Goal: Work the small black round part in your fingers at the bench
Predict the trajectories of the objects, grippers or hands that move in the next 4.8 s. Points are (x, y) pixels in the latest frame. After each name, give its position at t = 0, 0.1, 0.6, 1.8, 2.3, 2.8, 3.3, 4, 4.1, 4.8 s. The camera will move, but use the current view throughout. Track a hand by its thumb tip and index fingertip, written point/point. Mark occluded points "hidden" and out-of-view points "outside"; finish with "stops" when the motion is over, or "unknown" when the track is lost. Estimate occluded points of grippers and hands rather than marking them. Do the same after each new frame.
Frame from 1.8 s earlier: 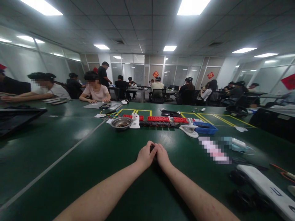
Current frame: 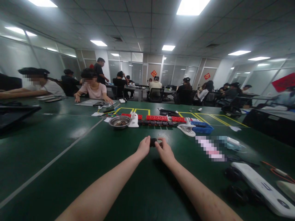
small black round part: (153, 142) (155, 145) (156, 149) (151, 145) (153, 145) (151, 145) (155, 148) (151, 145) stops
right hand: (156, 143)/(156, 142) (160, 139)/(155, 145) (158, 141)/(154, 147) (153, 150)/(152, 142) (160, 142)/(158, 152) (153, 151)/(154, 142) (157, 143)/(157, 153) (152, 148)/(156, 143) (155, 145)/(156, 145) (155, 151)/(154, 142)

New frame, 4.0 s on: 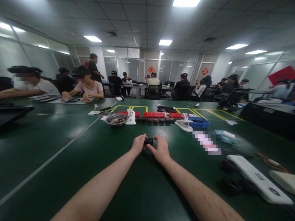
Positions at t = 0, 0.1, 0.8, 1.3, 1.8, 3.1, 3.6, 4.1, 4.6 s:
left hand: (145, 134)/(148, 139) (145, 134)/(148, 139) (148, 135)/(150, 140) (151, 139)/(150, 139) (150, 136)/(150, 139) (155, 144)/(153, 140) (149, 135)/(151, 138) (150, 136)/(148, 133) (142, 132)/(148, 139)
right hand: (149, 144)/(153, 139) (152, 141)/(154, 142) (152, 147)/(151, 138) (154, 142)/(155, 136) (152, 143)/(151, 141) (157, 138)/(156, 145) (152, 143)/(152, 145) (151, 144)/(151, 139) (150, 147)/(147, 138)

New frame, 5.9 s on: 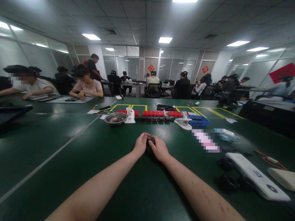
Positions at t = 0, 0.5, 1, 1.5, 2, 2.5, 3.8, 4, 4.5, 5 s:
left hand: (145, 133)/(149, 136) (148, 134)/(151, 137) (152, 136)/(150, 135) (150, 135)/(149, 135) (151, 138)/(150, 135) (149, 134)/(149, 136) (151, 138)/(151, 136) (150, 136)/(150, 136) stops
right hand: (150, 141)/(151, 138) (153, 140)/(154, 134) (152, 140)/(154, 131) (152, 141)/(151, 137) (156, 136)/(154, 144) (151, 144)/(151, 133) (154, 137)/(153, 144) (151, 141)/(151, 140) (153, 138)/(153, 141) (150, 143)/(152, 140)

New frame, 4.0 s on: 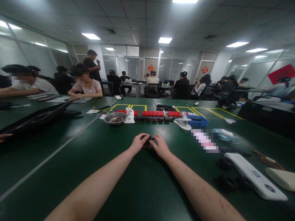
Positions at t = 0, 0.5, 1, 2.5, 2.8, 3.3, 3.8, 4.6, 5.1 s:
right hand: (150, 141)/(151, 140) (152, 138)/(153, 141) (150, 143)/(151, 140) (152, 139)/(152, 145) (150, 144)/(150, 136) (152, 140)/(153, 146) (152, 140)/(153, 137) (151, 142)/(151, 139) (153, 138)/(153, 146)

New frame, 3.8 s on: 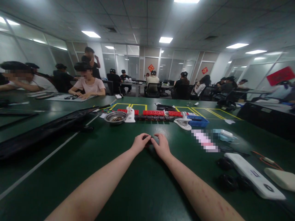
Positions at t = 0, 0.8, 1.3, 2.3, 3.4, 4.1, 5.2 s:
right hand: (152, 140)/(154, 137) (151, 141)/(152, 139) (154, 138)/(154, 145) (154, 138)/(154, 144) (150, 144)/(151, 137) (151, 143)/(152, 139) (154, 137)/(154, 140)

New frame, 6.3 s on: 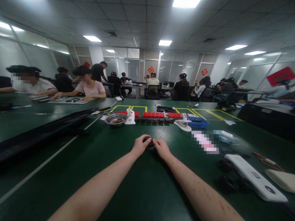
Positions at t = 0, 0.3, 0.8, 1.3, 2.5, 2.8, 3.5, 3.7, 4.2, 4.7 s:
right hand: (153, 140)/(153, 146) (151, 144)/(151, 137) (152, 141)/(153, 145) (153, 140)/(153, 142) (154, 139)/(153, 145) (151, 144)/(151, 138) (152, 142)/(153, 146) (151, 144)/(151, 142) (151, 142)/(153, 146) (153, 140)/(153, 141)

